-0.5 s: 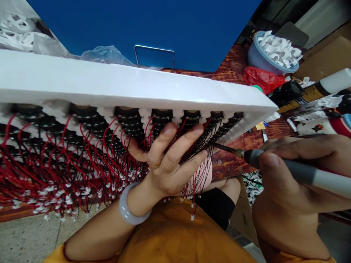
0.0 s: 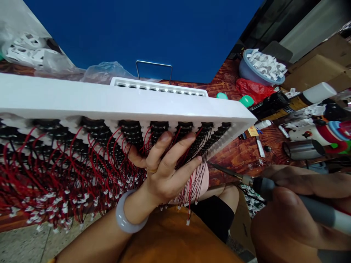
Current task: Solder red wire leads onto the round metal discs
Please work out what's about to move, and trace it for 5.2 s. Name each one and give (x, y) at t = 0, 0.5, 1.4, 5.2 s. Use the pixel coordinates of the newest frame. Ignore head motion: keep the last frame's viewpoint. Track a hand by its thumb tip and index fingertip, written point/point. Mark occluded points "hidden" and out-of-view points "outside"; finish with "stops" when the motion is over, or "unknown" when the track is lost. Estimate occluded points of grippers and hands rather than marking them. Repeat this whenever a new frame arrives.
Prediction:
white and grey soldering iron: (324, 213) (326, 212) (329, 208) outside
right hand: (270, 181)/(281, 200) (274, 179)/(267, 189) (279, 180)/(264, 188) (338, 262)/(342, 261)

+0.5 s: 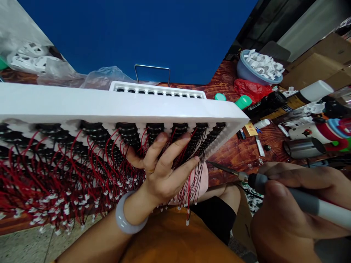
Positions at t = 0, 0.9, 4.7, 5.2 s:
white and grey soldering iron: (315, 207) (318, 203) outside hidden
right hand: (266, 177)/(262, 187) (269, 177)/(259, 186) (331, 257)/(335, 256) outside

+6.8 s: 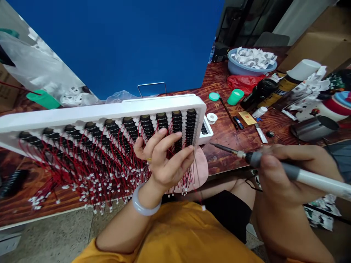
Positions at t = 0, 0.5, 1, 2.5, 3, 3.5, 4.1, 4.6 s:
white and grey soldering iron: (304, 177) (276, 158) (256, 144) (250, 141) (256, 152) (297, 151) (291, 165) (269, 170)
red and black wire lead with white plug: (197, 179) (200, 172) (203, 174) (204, 174) (201, 172) (200, 171) (195, 167) (192, 167)
left hand: (192, 152)/(191, 152) (193, 144)/(194, 141) (193, 145)/(193, 142) (194, 146)/(193, 143) (190, 143)/(191, 141) stops

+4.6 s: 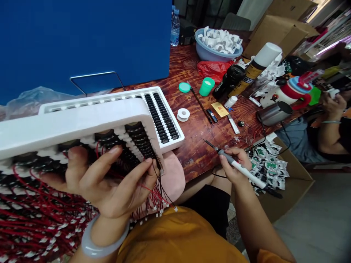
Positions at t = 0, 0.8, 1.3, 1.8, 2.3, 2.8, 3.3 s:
white and grey soldering iron: (244, 172) (240, 171) (240, 168) (270, 173) (284, 198) hidden (210, 195)
red and black wire lead with white plug: (164, 188) (159, 190) (157, 190) (166, 190) stops
right hand: (222, 155)/(226, 153) (218, 156)/(223, 154) (218, 155)/(224, 152) (251, 162)/(249, 160) (251, 182)/(256, 177) unknown

